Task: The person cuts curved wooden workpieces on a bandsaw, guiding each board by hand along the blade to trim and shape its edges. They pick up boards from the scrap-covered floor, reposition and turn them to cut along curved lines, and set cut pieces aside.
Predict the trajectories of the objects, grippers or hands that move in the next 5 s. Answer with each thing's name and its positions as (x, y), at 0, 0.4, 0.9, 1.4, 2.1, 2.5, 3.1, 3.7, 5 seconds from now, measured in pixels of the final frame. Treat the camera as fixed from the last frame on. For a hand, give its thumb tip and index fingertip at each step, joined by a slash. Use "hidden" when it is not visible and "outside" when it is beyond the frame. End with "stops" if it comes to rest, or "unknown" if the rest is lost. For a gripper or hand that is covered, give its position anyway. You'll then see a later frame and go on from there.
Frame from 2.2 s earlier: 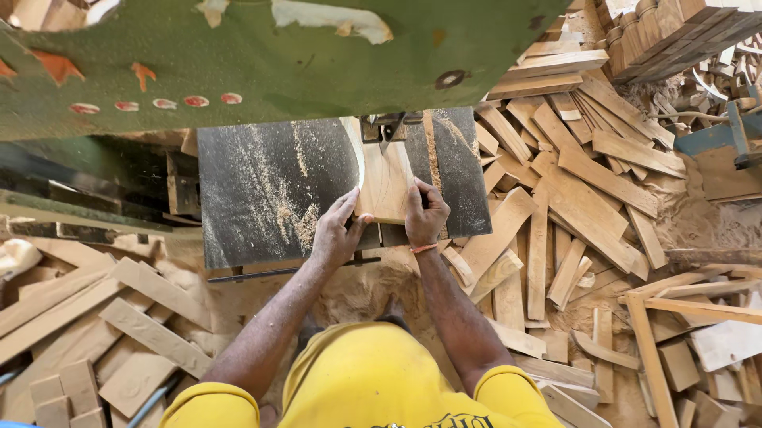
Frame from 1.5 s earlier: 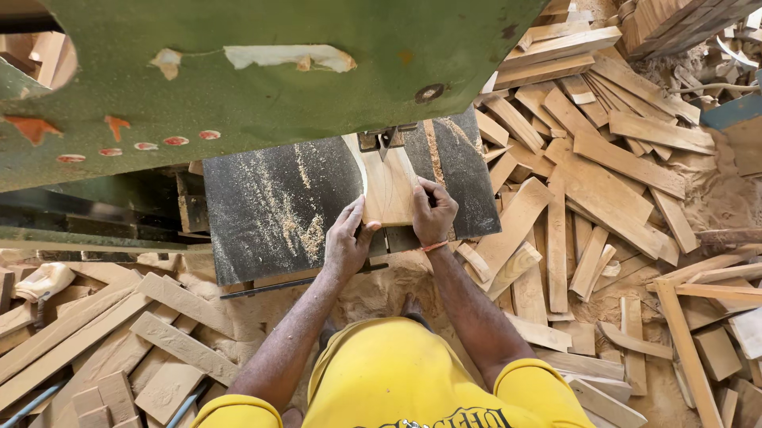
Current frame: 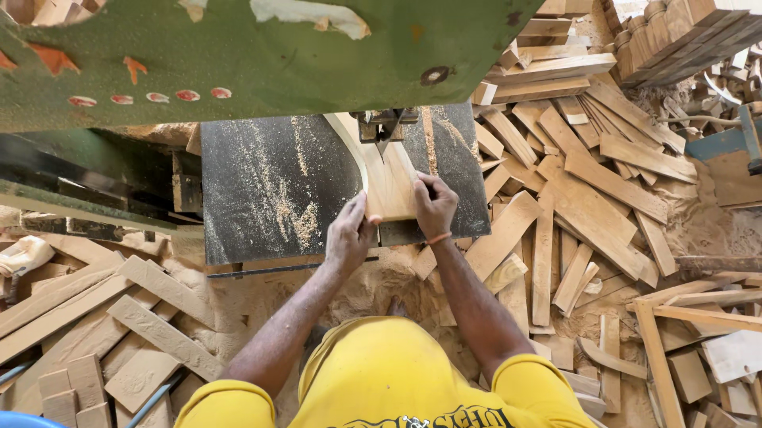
wide wooden board with curved edge: (388, 172) (387, 167) (389, 165) (385, 159) (385, 153) (383, 149) (384, 146) (384, 142) (387, 136)
left hand: (379, 214)/(360, 190) (380, 208)/(360, 185) (381, 206)/(360, 182) (383, 197)/(362, 174) (383, 188)/(362, 166) (383, 181)/(362, 160) (382, 175)/(361, 154) (380, 166)/(360, 147) (374, 150)/(362, 136)
right hand: (419, 179)/(418, 172) (419, 172)/(417, 165) (417, 166)/(416, 161) (419, 158)/(417, 152) (419, 148)/(416, 143) (419, 141)/(415, 135) (416, 131)/(412, 127) (413, 122)/(409, 123) (413, 99)/(411, 107)

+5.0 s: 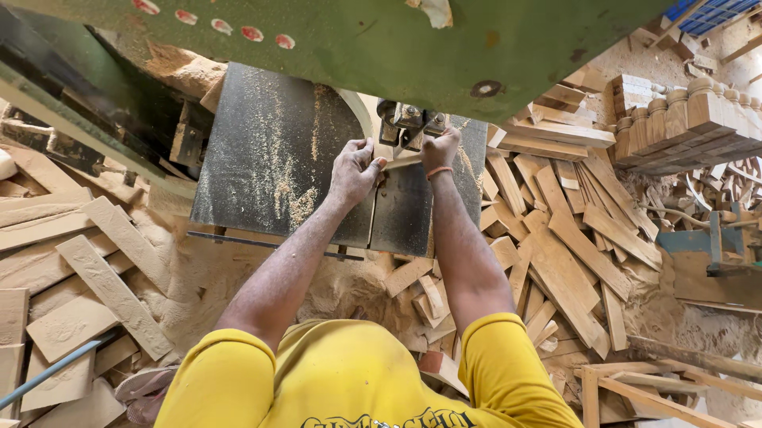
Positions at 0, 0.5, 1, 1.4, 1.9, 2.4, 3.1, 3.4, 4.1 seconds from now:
wide wooden board with curved edge: (405, 150) (419, 137) (436, 153) (453, 164) (451, 189) stops
narrow S-curved wooden piece: hidden (370, 128) (354, 110) (289, 143) (290, 145) (298, 163) (251, 218) (238, 203) (251, 184)
left hand: (383, 160)/(374, 144) (358, 110)/(351, 102) (378, 110)/(321, 76) (318, 220)/(285, 165) (338, 237)/(300, 188) (339, 256)/(300, 201) (211, 243)/(234, 210) (216, 216)/(250, 182) (253, 206)/(237, 182)
right hand: (432, 123)/(428, 130) (415, 110)/(432, 95) (432, 149)/(456, 130) (453, 195)/(476, 192) (411, 233)/(429, 220) (296, 305)/(317, 267) (276, 297)/(291, 264) (289, 202)/(309, 160) (280, 185)/(290, 147)

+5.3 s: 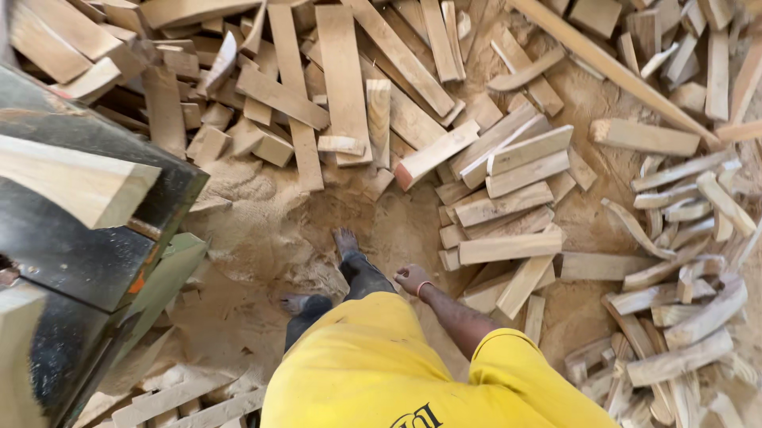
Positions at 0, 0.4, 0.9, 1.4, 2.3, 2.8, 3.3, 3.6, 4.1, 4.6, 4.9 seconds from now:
wide wooden board with curved edge: (54, 176) (54, 176) outside (27, 138) (127, 173) (256, 227) (216, 214) (218, 211) (223, 209) (221, 215) (212, 219)
narrow S-curved wooden piece: (17, 345) (208, 350) (181, 373) (89, 408) outside stops
left hand: (155, 384)/(117, 400) (225, 355)/(191, 353) (230, 361)/(217, 358) (145, 384)/(141, 391) (35, 280)/(13, 283) (260, 197)/(229, 170) (212, 170)/(188, 161) (207, 167)/(188, 157) (205, 170)/(190, 162) (200, 177)/(190, 171) (192, 181)/(185, 177)
right hand: (384, 272)/(391, 269) (307, 228)/(308, 215) (138, 142)/(114, 63) (229, 173)/(208, 106) (316, 218)/(312, 200) (434, 211)/(419, 205) (404, 190)/(392, 194) (406, 188)/(397, 195) (407, 186)/(411, 198) (404, 201)/(391, 201) (399, 205)/(386, 206)

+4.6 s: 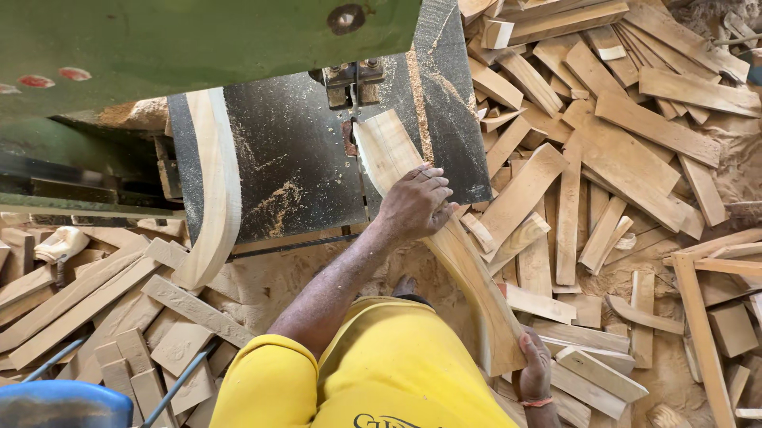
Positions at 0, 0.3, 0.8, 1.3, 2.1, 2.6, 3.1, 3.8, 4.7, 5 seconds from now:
wide wooden board with curved edge: (445, 238) (442, 237) (442, 234) (441, 230) (436, 229) (436, 230) (433, 226) (431, 223) (427, 217) (424, 212)
left hand: (456, 205)/(446, 192) (454, 205)/(444, 194) (452, 199)/(441, 191) (450, 197)/(438, 193) (447, 193)/(438, 187) (444, 194)/(435, 188) (440, 189)/(433, 186) (437, 183)/(431, 179) (433, 176)/(428, 172) (430, 173)/(427, 168)
right hand: (526, 337)/(511, 325) (522, 337)/(506, 325) (522, 331)/(505, 320) (514, 332)/(502, 326) (506, 334)/(496, 312) (501, 334)/(491, 313) (497, 331)/(486, 311) (492, 327)/(482, 307) (489, 320)/(482, 300) (485, 317)/(478, 297)

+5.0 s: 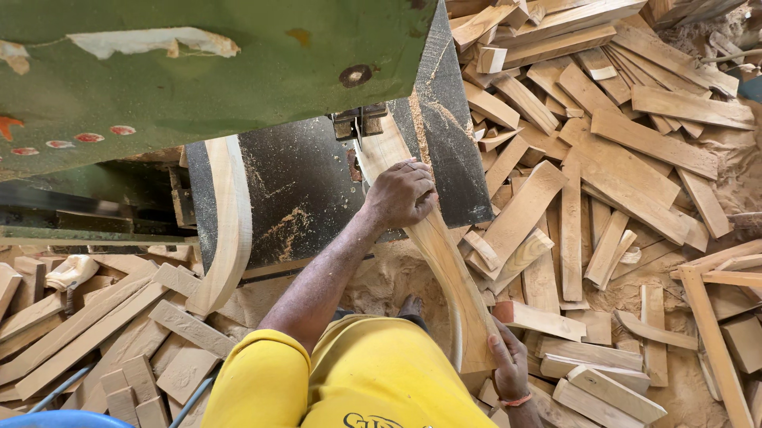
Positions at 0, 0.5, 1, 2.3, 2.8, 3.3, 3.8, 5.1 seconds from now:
wide wooden board with curved edge: (429, 233) (428, 230) (429, 234) (424, 225) (419, 222) (415, 215) (409, 211) (408, 206)
left hand: (433, 195)/(430, 190) (469, 247)/(448, 233) (461, 239)/(441, 231) (451, 227)/(435, 225) (446, 225)/(431, 222) (447, 237)/(432, 232) (454, 247)/(429, 247) (449, 238)/(426, 239)
right hand: (493, 337)/(485, 316) (490, 333)/(483, 314) (483, 333)/(476, 314) (463, 328)/(458, 308) (454, 326)/(449, 308) (446, 311)/(444, 283) (436, 306)/(434, 279) (429, 304)/(429, 277)

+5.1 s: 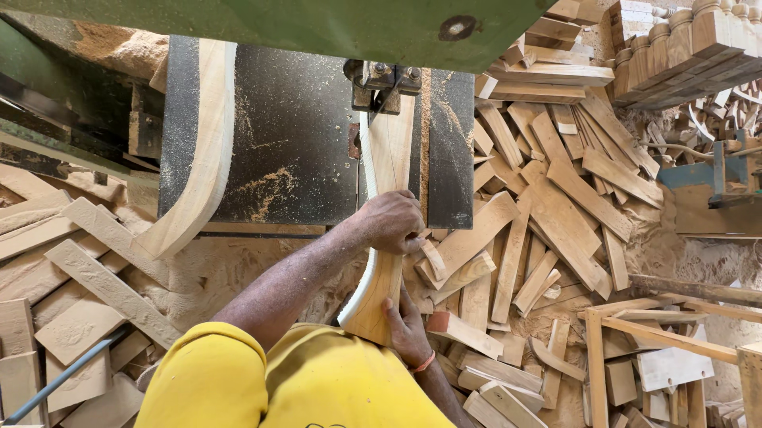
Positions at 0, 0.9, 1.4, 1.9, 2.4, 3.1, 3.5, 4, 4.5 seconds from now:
wide wooden board with curved edge: (388, 202) (386, 196) (386, 191) (385, 186) (384, 176) (387, 177) (385, 183) (386, 185) (383, 180)
left hand: (422, 241)/(399, 238) (416, 231)/(395, 232) (414, 226)/(396, 229) (415, 221)/(395, 224) (417, 212)/(400, 208) (350, 310)/(351, 254) (344, 321)/(342, 268) (338, 333)/(338, 278) (336, 319)/(334, 264)
right hand: (387, 301)/(389, 276) (383, 295)/(391, 268) (381, 291)/(388, 267) (377, 286)/(384, 259) (371, 272)/(381, 244) (364, 215)/(388, 182) (357, 227)/(386, 192) (357, 235)/(389, 200) (355, 224)/(392, 186)

